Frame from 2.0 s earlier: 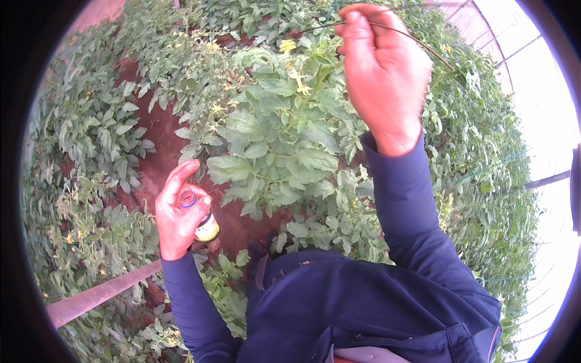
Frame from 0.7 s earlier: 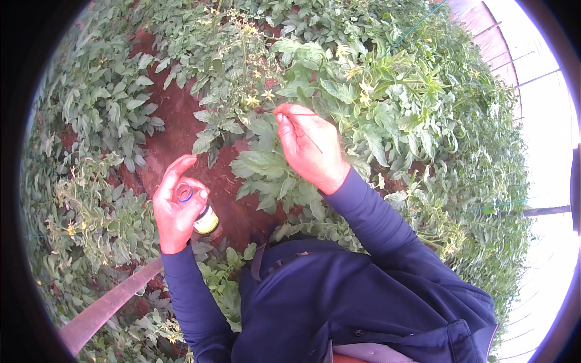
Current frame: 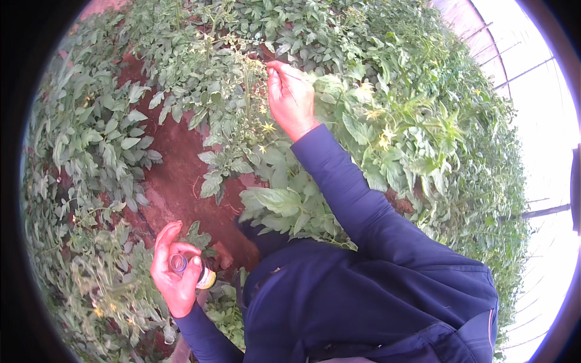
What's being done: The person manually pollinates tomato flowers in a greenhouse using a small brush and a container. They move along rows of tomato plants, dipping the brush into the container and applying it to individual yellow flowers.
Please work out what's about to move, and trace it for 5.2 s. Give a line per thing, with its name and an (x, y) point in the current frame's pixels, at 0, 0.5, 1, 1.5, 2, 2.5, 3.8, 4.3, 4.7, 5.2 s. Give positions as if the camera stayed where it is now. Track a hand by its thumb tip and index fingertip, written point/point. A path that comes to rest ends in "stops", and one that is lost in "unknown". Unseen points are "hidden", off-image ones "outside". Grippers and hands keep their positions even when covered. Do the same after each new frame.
small brown bottle with yellow label: (195, 272) (175, 186) (153, 148) (114, 147) (109, 126) (116, 68) (108, 50) (99, 54) (99, 54) (100, 47)
wire pollination brush with reddish swab tip: (277, 71) (270, 69) (258, 40) (211, 34) (197, 0) outside outside outside outside outside
left hand: (197, 259)/(177, 225) (180, 176)/(169, 146) (159, 138)/(157, 113) (118, 137)/(119, 118) (113, 120)/(115, 104) (121, 64)/(122, 57) (113, 46)/(119, 41) (104, 49)/(110, 45) (103, 50)/(108, 46) (103, 42)/(103, 40)
right hand: (271, 72)/(271, 65) (269, 72)/(265, 64) (252, 40)/(249, 36) (208, 37)/(207, 33) (192, 3)/(192, 0) outside outside outside outside outside

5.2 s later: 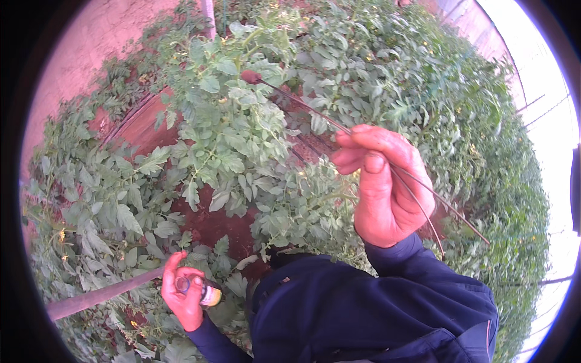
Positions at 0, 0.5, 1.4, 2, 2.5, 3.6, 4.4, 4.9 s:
small brown bottle with yellow label: (201, 290) (155, 219) (171, 118) (199, 95) (192, 99) (149, 144) (146, 100) (178, 85)
wire pollination brush with reddish swab tip: (359, 139) (306, 90) (220, 45) (220, 51) (226, 45) (199, 90) (176, 63) (177, 51)
left hand: (198, 280)/(178, 253) (152, 205)/(139, 178) (183, 118)/(188, 85) (207, 102)/(219, 71) (199, 103)/(211, 77) (156, 135)/(160, 117) (151, 90)/(157, 76) (188, 81)/(199, 64)
right hand: (368, 158)/(355, 134) (341, 128)/(333, 98) (220, 57)/(217, 47) (220, 58)/(217, 53) (229, 48)/(223, 43) (199, 94)/(196, 84) (176, 74)/(170, 64) (174, 60)/(174, 50)

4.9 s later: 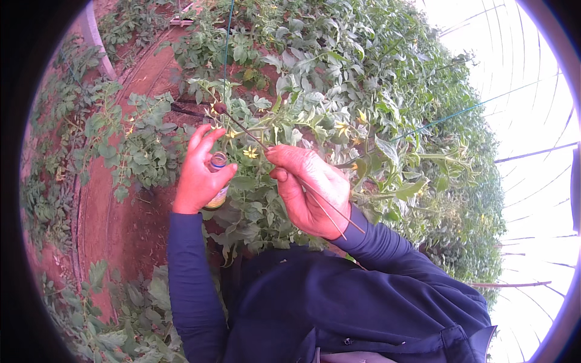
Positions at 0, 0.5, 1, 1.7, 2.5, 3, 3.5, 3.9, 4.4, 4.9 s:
small brown bottle with yellow label: (216, 181) (207, 185) (199, 194) (157, 203) (146, 171) (144, 184) (145, 191) (151, 184) (152, 187) (151, 219)
wire pollination brush with reddish swab tip: (275, 155) (272, 157) (275, 147) (311, 155) (132, 128) (143, 148) (164, 113) (237, 138) (323, 98) (285, 120)
left hand: (230, 168)/(223, 131) (221, 168)/(214, 132) (210, 177)/(202, 144) (157, 183)/(145, 158) (149, 147)/(146, 135) (149, 164)/(146, 148) (148, 171)/(145, 156) (156, 169)/(154, 149) (154, 170)/(155, 149) (153, 202)/(149, 181)
right hand: (281, 173)/(275, 158) (276, 167)/(271, 154) (277, 153)/(270, 142) (312, 157)/(305, 148) (133, 131)/(128, 125) (144, 150)/(139, 145) (158, 120)/(156, 115) (230, 151)/(223, 133) (319, 100)/(319, 98) (280, 121)/(281, 112)

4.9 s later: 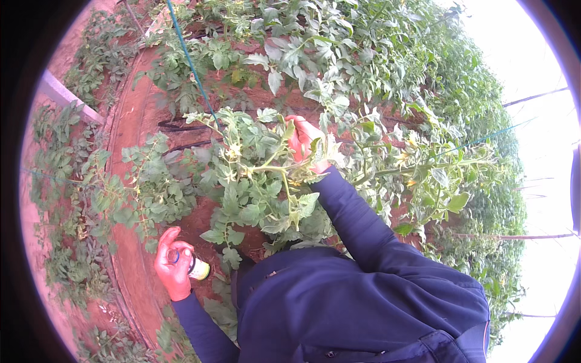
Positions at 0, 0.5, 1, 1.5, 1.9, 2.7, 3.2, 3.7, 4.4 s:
small brown bottle with yellow label: (190, 265) (196, 269) (193, 261) (193, 259) (189, 256) (341, 230) (384, 184) (381, 184) (289, 229)
wire pollination brush with reddish swab tip: (292, 125) (290, 123) (301, 117) (305, 117) (295, 122) (496, 196) (491, 196) (489, 194) (451, 216)
left hand: (187, 250)/(175, 230) (194, 256)/(182, 235) (193, 249)/(181, 226) (192, 247)/(181, 224) (186, 245)/(179, 219) (344, 233)/(371, 182) (392, 198)/(405, 169) (389, 195)/(405, 171) (305, 231)/(311, 200)
right hand: (287, 127)/(286, 118) (289, 125)/(288, 121) (301, 119)/(299, 116) (302, 115)/(300, 113) (292, 126)/(291, 117) (528, 224)/(522, 208) (512, 206)/(510, 194) (513, 204)/(509, 193) (506, 228)/(490, 209)

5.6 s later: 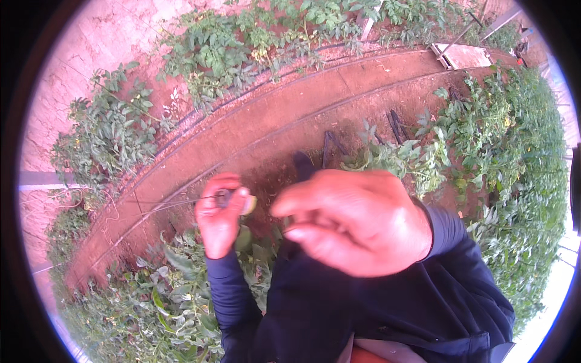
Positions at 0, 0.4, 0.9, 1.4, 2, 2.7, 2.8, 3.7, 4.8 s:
small brown bottle with yellow label: (235, 201) (180, 204) (159, 208) (116, 171) (113, 180) (88, 174) (83, 174) (73, 234) (74, 271)
wire pollination brush with reddish swab tip: (189, 201) (127, 230) (112, 257) (93, 209) (107, 206) (84, 194) (80, 194) (76, 250) (50, 261)
left hand: (245, 194)/(238, 189) (171, 194)/(169, 197) (146, 208)/(146, 210) (114, 162)/(115, 167) (111, 176)/(112, 177) (87, 172)/(87, 173) (82, 171)/(83, 172) (71, 229)/(72, 230) (72, 268)/(73, 271)

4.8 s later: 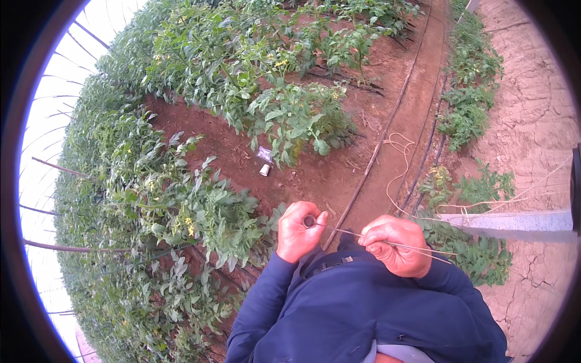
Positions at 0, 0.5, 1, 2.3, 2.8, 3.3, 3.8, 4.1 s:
small brown bottle with yellow label: (309, 222) (301, 172) (289, 160) (284, 126) (287, 110) (260, 150) (228, 177) (223, 186)
wire pollination brush with reddish swab tip: (372, 239) (330, 169) (324, 133) (352, 91) (333, 59) (312, 59) (302, 60) (258, 41)
left hand: (324, 215)/(317, 215) (312, 165)/(305, 164) (300, 154)/(295, 152) (288, 119)/(280, 108) (294, 101)/(287, 92) (267, 140)/(262, 133) (234, 165)/(229, 160) (226, 174)/(222, 171)
right hand: (366, 247)/(365, 239) (326, 176)/(328, 176) (327, 128)/(324, 138) (350, 90)/(347, 90) (331, 60)/(327, 59) (304, 59)/(302, 59) (292, 60)/(290, 58) (259, 40)/(256, 39)

